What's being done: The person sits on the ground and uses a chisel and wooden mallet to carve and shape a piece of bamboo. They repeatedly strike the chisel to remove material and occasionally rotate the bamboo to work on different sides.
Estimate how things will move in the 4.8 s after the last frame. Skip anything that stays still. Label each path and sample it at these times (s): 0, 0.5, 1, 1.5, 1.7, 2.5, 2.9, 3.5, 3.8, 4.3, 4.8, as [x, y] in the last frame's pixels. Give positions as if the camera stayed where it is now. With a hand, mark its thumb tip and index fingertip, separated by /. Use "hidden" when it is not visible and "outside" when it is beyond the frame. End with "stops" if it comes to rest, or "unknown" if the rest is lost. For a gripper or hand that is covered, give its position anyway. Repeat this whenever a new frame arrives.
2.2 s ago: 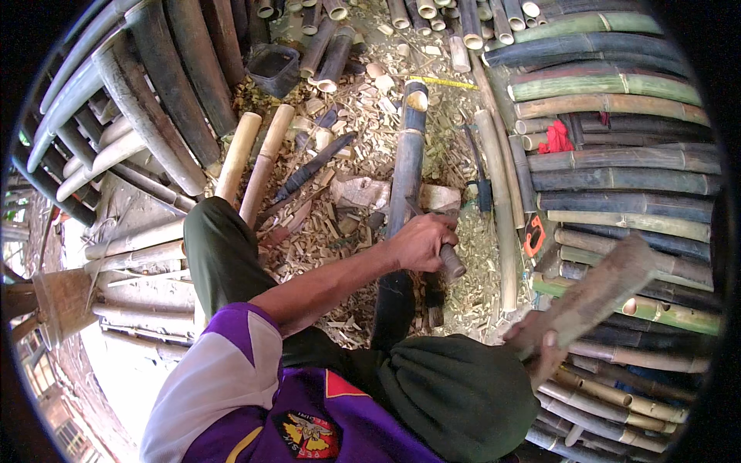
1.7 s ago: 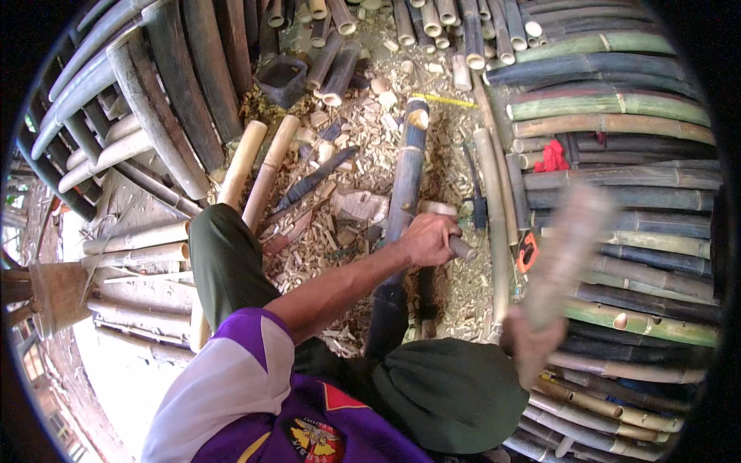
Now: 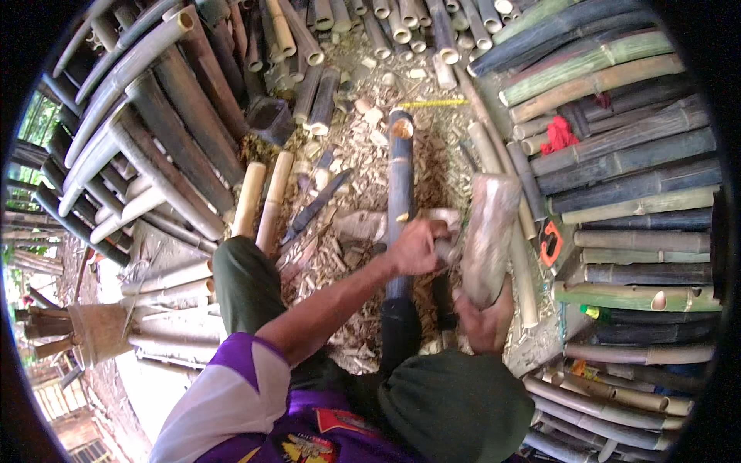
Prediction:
wooden mallet: [487, 241] [542, 300] [544, 297] [499, 258] [556, 265] [557, 271] [630, 237] [618, 91] [493, 139] [554, 232] [543, 225]
chisel with wooden handle: [431, 241] [434, 276] [437, 272] [438, 250] [445, 198] [439, 180] [447, 175] [422, 165] [433, 242] [421, 168] [415, 167]
left hand: [451, 249]/[452, 238] [437, 303]/[446, 285] [438, 299]/[447, 281] [459, 262]/[458, 251] [459, 203]/[451, 208] [459, 189]/[458, 186] [466, 182]/[465, 181] [449, 170]/[447, 167] [448, 243]/[449, 238] [452, 171]/[438, 184] [447, 168]/[434, 180]
right hand: [463, 289]/[496, 264] [507, 327]/[526, 308] [513, 328]/[523, 311] [488, 305]/[514, 277] [509, 310]/[531, 284] [530, 310]/[535, 297] [605, 276]/[604, 262] [566, 116]/[574, 103] [488, 198]/[501, 175] [537, 261]/[540, 258] [529, 262]/[532, 252]

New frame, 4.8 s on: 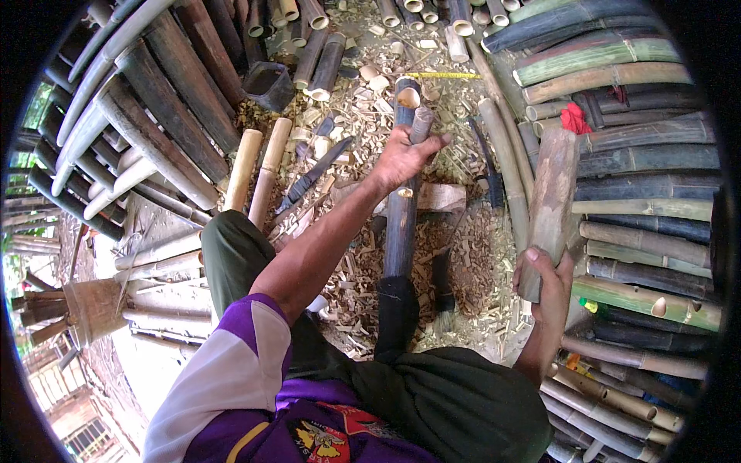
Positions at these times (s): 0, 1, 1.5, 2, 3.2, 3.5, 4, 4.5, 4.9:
wooden mallet: [549, 211] [610, 140] [542, 51] [520, 189] [483, 242] stops
chisel with wooden handle: [415, 139] [421, 137] [430, 145] [383, 112] [339, 202] [343, 200] [343, 201] [320, 251] [320, 251]
dark bamboo tube with carved holes: [403, 190] [403, 190] [403, 190] [403, 190] [403, 175] [408, 147] [415, 140] [404, 156] [404, 156]
left hand: [449, 142]/[435, 154] [455, 138]/[444, 152] [452, 153]/[451, 158] [404, 82]/[422, 98] [350, 204]/[352, 184] [360, 205]/[361, 182] [374, 202]/[361, 188] [312, 219]/[302, 208] [303, 194]/[296, 175]
right hand: [532, 249]/[536, 238] [598, 206]/[602, 186] [539, 111]/[545, 87] [503, 232]/[514, 203] [391, 271]/[426, 263] [399, 229]/[437, 221] [398, 241]/[430, 230] [425, 246]/[441, 235] [478, 268]/[498, 254]

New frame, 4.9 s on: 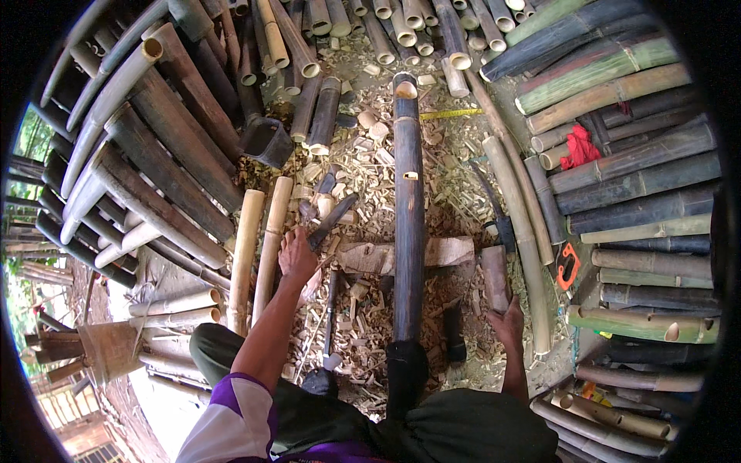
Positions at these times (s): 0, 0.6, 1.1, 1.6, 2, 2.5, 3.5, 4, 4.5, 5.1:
wooden mallet: [497, 284] [459, 326] [461, 343] [494, 312] [512, 227] [521, 135] [501, 262] [488, 281] [417, 372] [423, 367]
straight knife with black handle: [328, 223] [304, 226] [363, 262] [371, 263] [371, 259] [368, 262] [391, 226] [363, 304] [366, 303] [371, 298]
left hand: [309, 251]/[302, 231] [318, 234]/[310, 230] [360, 261]/[338, 258] [368, 261]/[342, 255] [369, 264]/[344, 252] [360, 268]/[338, 254] [362, 223]/[364, 215] [341, 308]/[337, 296] [341, 298]/[336, 296] [340, 293]/[339, 290]
right hand: [489, 312]/[509, 295] [443, 352]/[464, 330] [450, 372]/[477, 353] [481, 341]/[491, 320] [482, 279]/[508, 243] [481, 190]/[513, 153] [495, 301]/[500, 277] [484, 309]/[488, 303] [459, 331]/[445, 322] [447, 310]/[441, 301]

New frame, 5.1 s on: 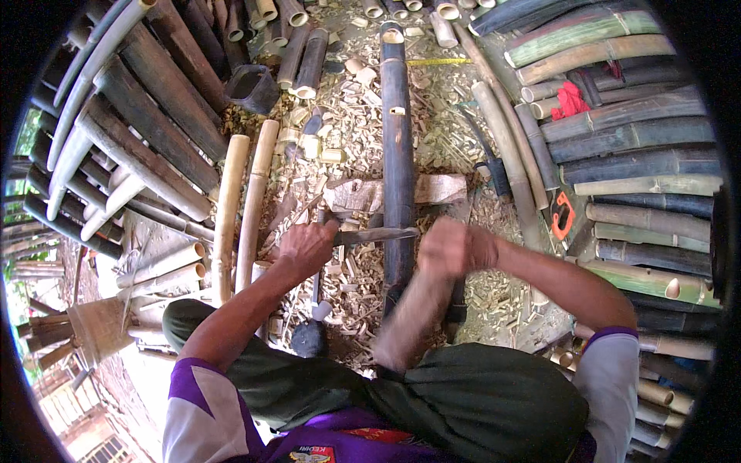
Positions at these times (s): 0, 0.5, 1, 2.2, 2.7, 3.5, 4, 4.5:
wooden mallet: [417, 307] [386, 291] [432, 157] [405, 162] [421, 164] [382, 302] [436, 225] [483, 234]
straight knife with black handle: [357, 236] [346, 236] [335, 190] [359, 208] [359, 261] [343, 223] [304, 197] [302, 183]
left hand: [324, 237]/[323, 234] [319, 238]/[316, 237] [343, 218]/[336, 212] [348, 215]/[323, 218] [345, 264]/[341, 247] [327, 234]/[321, 228] [318, 210]/[306, 204] [295, 207]/[280, 183]
right hand: [438, 247]/[431, 236] [425, 256]/[414, 248] [460, 208]/[467, 169] [426, 207]/[441, 167] [428, 218]/[431, 177] [429, 293]/[412, 265] [462, 252]/[471, 215] [463, 280]/[484, 261]

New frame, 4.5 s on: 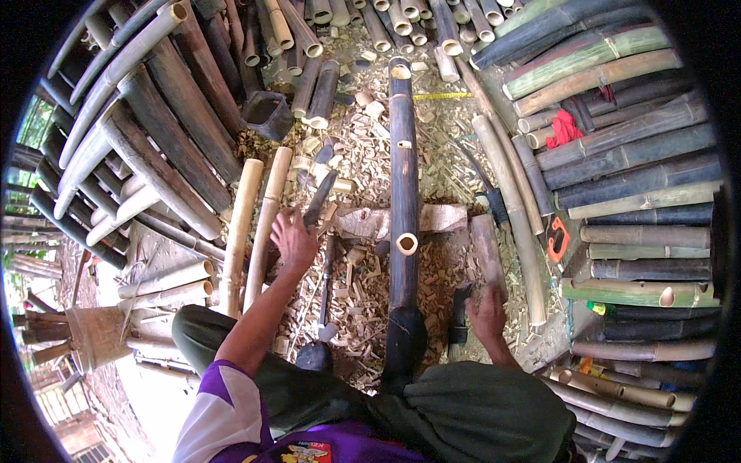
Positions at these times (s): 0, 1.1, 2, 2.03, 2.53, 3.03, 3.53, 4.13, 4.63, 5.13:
curved carving knife with wrapped handle: [459, 318] [451, 246] [410, 290] [414, 280] [379, 271] [401, 300] [400, 243] [459, 311] [437, 292] [437, 292]
left hand: [308, 228]/[295, 205] [465, 264]/[491, 231] [432, 288]/[449, 236] [423, 296]/[430, 244] [359, 304]/[352, 287] [412, 339]/[392, 323] [369, 256]/[365, 253] [416, 281]/[401, 245] [406, 288]/[404, 272] [412, 287]/[414, 272]
right hand: [468, 304]/[488, 286] [449, 258]/[449, 243] [420, 277]/[407, 276] [420, 273]/[406, 275] [405, 264]/[390, 270] [402, 277]/[400, 290] [408, 245]/[396, 244] [450, 287]/[458, 288] [542, 222]/[544, 235] [530, 209]/[535, 211]

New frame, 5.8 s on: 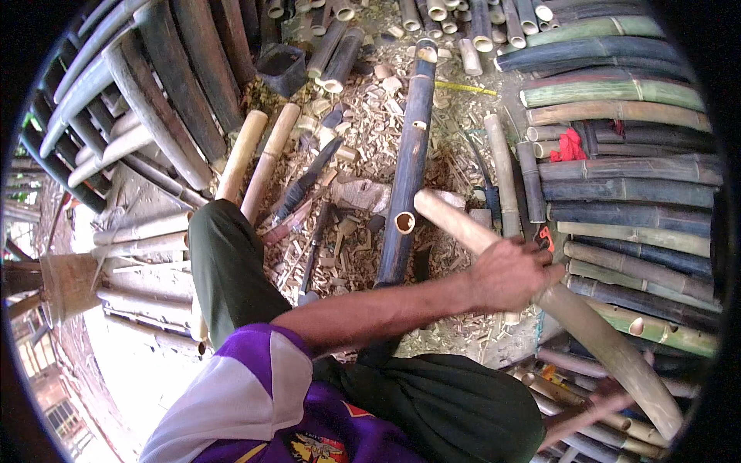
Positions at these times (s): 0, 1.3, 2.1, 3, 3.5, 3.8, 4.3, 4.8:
curved carving knife with wrapped handle: [421, 264] [448, 286] [376, 249] [362, 238] [359, 251] [402, 233] [458, 253] [458, 195]
long thin pale bamboo pole: [553, 295] [335, 152] [330, 166] stops
left hand: [521, 292]/[543, 270] [340, 175]/[322, 158] [354, 256]/[347, 250] [342, 247]/[337, 236] [351, 268]/[334, 256] [383, 235]/[375, 231] [448, 273]/[475, 252] [455, 220]/[452, 168]
right hand: [638, 373]/[640, 353] [456, 293]/[455, 267] [401, 240]/[385, 243] [398, 226]/[384, 228] [388, 228]/[378, 231] [405, 229]/[392, 226] [433, 266]/[442, 252] [442, 214]/[434, 199]

